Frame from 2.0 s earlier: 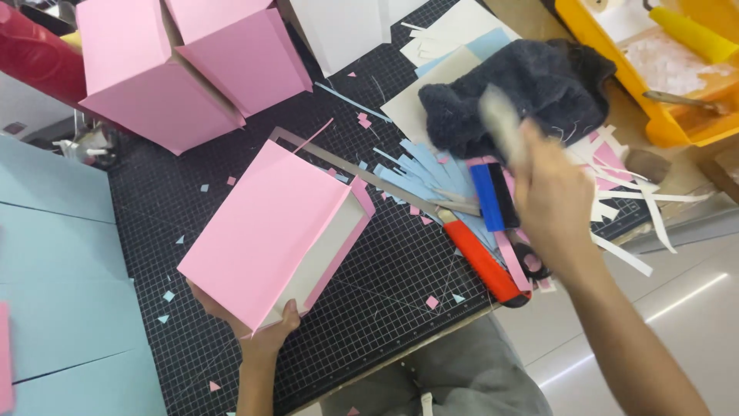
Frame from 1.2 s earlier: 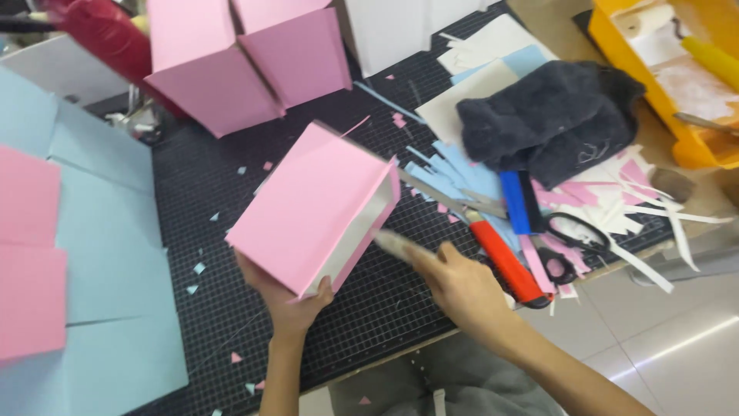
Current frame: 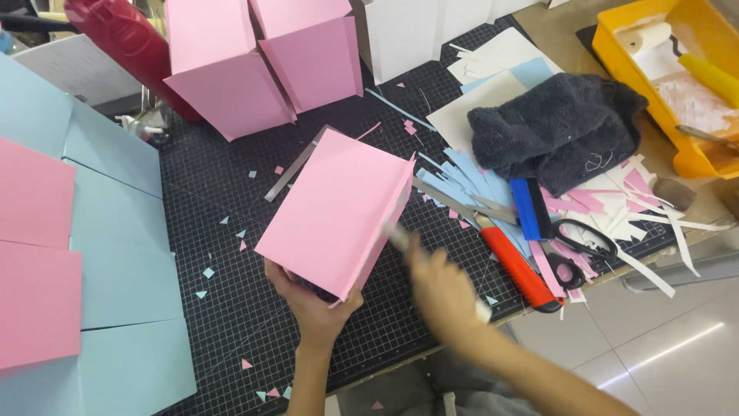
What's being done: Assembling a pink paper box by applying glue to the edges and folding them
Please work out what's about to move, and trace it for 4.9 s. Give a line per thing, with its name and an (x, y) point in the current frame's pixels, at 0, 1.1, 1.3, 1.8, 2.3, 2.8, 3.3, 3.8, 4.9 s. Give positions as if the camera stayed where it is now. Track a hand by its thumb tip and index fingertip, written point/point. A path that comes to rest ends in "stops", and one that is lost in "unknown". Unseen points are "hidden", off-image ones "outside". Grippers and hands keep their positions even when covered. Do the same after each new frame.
open pink paper box: (337, 215) (326, 206) (359, 215) (364, 254) (355, 238) (361, 238) (369, 233) stops
white bone folder: (421, 259) (420, 276) (462, 327) (478, 334) (485, 263) (424, 330) (542, 190) (568, 203) (568, 203)
left hand: (361, 288)/(269, 249) (281, 254)/(268, 242) (298, 173)/(304, 160) (395, 197)/(430, 181) (432, 276)/(443, 184) (418, 212)/(425, 176) (427, 292)/(437, 196) (424, 286)/(424, 222) (350, 328)/(353, 325)
right hand: (426, 267)/(411, 232) (433, 297)/(413, 278) (483, 343)/(456, 323) (496, 346)/(475, 329) (490, 285)/(489, 259) (436, 343)/(418, 331) (519, 204)/(518, 206) (448, 295)/(429, 280) (401, 301)/(388, 301)

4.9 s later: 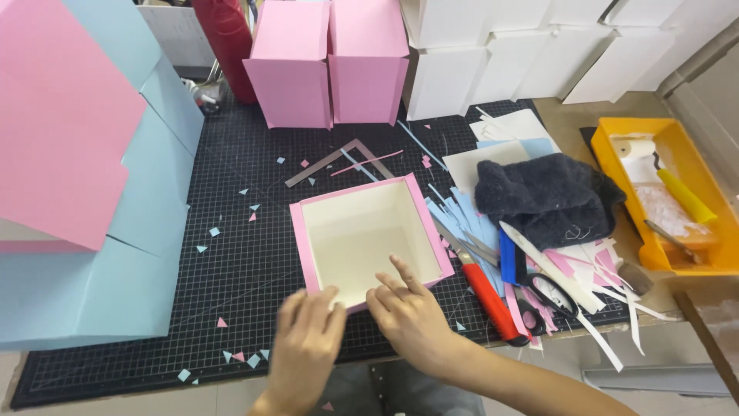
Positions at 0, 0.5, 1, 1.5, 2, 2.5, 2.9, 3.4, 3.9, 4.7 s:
open pink paper box: (369, 243) (367, 240) (355, 244) (355, 244) (368, 244) (370, 237) (373, 236) (367, 233) (352, 212) (353, 210)
white bone folder: (551, 267) (551, 267) (551, 267) (551, 267) (535, 264) (470, 235) (368, 306) (482, 226) (421, 266) (412, 270)
left hand: (339, 307)/(342, 305) (333, 319)/(342, 302) (495, 195)/(501, 180) (479, 187)/(484, 191) (340, 246)/(296, 212) (329, 277)/(273, 228) (327, 275)/(272, 229) (319, 278)/(264, 218) (350, 277)/(266, 220) (349, 265)/(302, 215)
right hand: (388, 297)/(376, 296) (531, 211)/(529, 184) (531, 210)/(532, 190) (535, 209)/(537, 190) (543, 274)/(549, 269) (492, 252)/(488, 232) (386, 343)/(384, 296) (482, 241)/(483, 209) (422, 286)/(415, 261) (410, 298)/(380, 258)

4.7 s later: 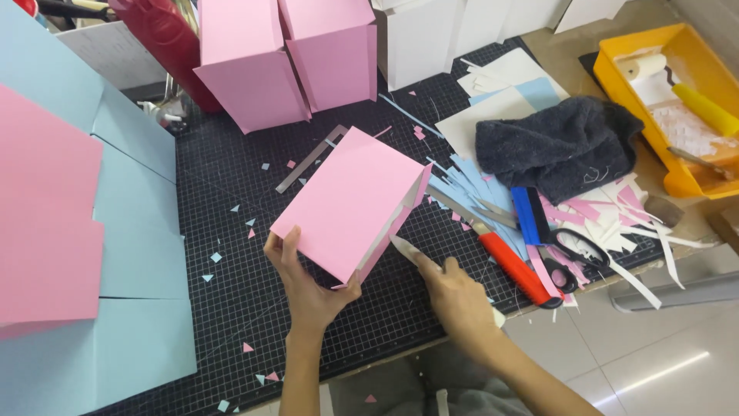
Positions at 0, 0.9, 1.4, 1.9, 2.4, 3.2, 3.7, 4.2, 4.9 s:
open pink paper box: (352, 206) (350, 205) (352, 203) (353, 203) (347, 190) (348, 194) stops
white bone folder: (427, 263) (430, 250) (431, 234) (428, 222) (423, 223) (408, 271) (399, 296) (393, 298) (383, 293)
left hand: (360, 272)/(298, 233) (360, 271)/(299, 233) (366, 268)/(305, 228) (365, 265)/(306, 228) (364, 251)/(306, 216) (355, 250)/(303, 209) (360, 245)/(309, 206) (365, 247)/(311, 209) (357, 251)/(303, 212)
right hand: (430, 287)/(391, 254) (432, 262)/(420, 240) (425, 242)/(414, 221) (432, 229)/(422, 216) (427, 235)/(406, 217) (417, 282)/(394, 262) (394, 300)/(383, 281) (380, 297)/(375, 278) (389, 291)/(367, 259)

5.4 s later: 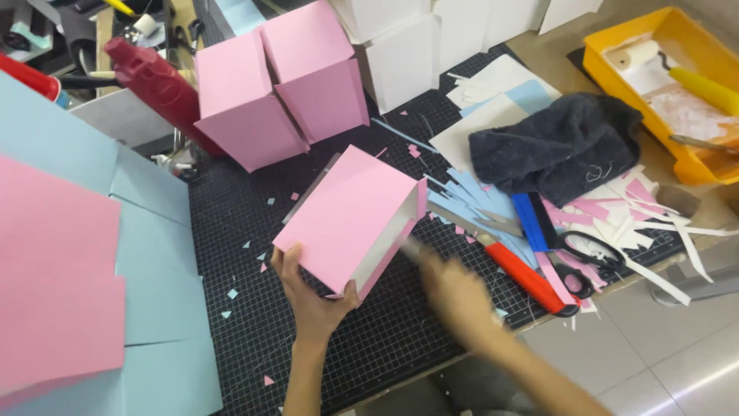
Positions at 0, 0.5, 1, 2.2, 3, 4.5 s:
open pink paper box: (351, 223) (348, 216) (348, 216) (314, 251) (320, 273) (370, 309)
white bone folder: (430, 261) (434, 238) (428, 233) (582, 206) (600, 231) (600, 231)
black-handled scissors: (562, 251) (562, 251) (562, 251) (562, 251) (569, 251) (478, 308)
left hand: (354, 280)/(300, 252) (357, 275)/(304, 247) (358, 276)/(305, 247) (298, 293)/(260, 306) (390, 290)/(388, 283) (407, 321)/(408, 319)
right hand: (419, 281)/(413, 259) (433, 240)/(427, 232) (426, 233)/(420, 224) (575, 220)/(575, 195) (586, 286)/(572, 247) (479, 349)/(492, 308)

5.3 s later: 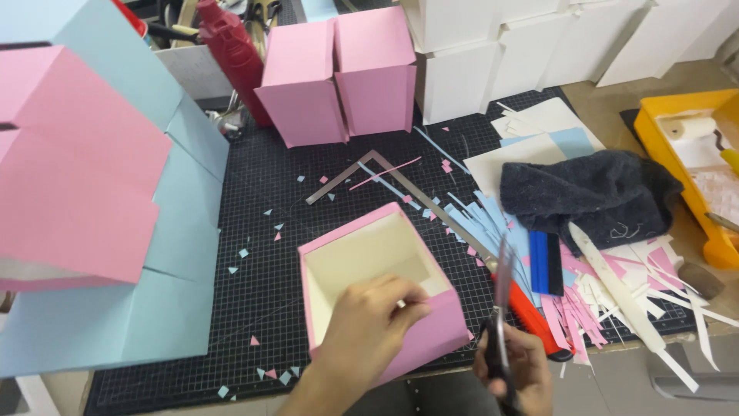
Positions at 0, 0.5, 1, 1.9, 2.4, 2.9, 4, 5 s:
open pink paper box: (381, 291) (392, 305) (348, 293) (349, 279) (351, 292) (358, 295) (360, 292) (368, 290)
black-handled scissors: (500, 329) (475, 359) (451, 387) (493, 335) (484, 331) (470, 324) (480, 335) (356, 386)
left hand: (429, 305)/(423, 306) (434, 275)/(419, 274) (387, 232)/(387, 228) (380, 306)/(370, 310) (374, 312)/(367, 316) (373, 310)/(365, 314) (387, 291)/(372, 293) (407, 267)/(383, 276)

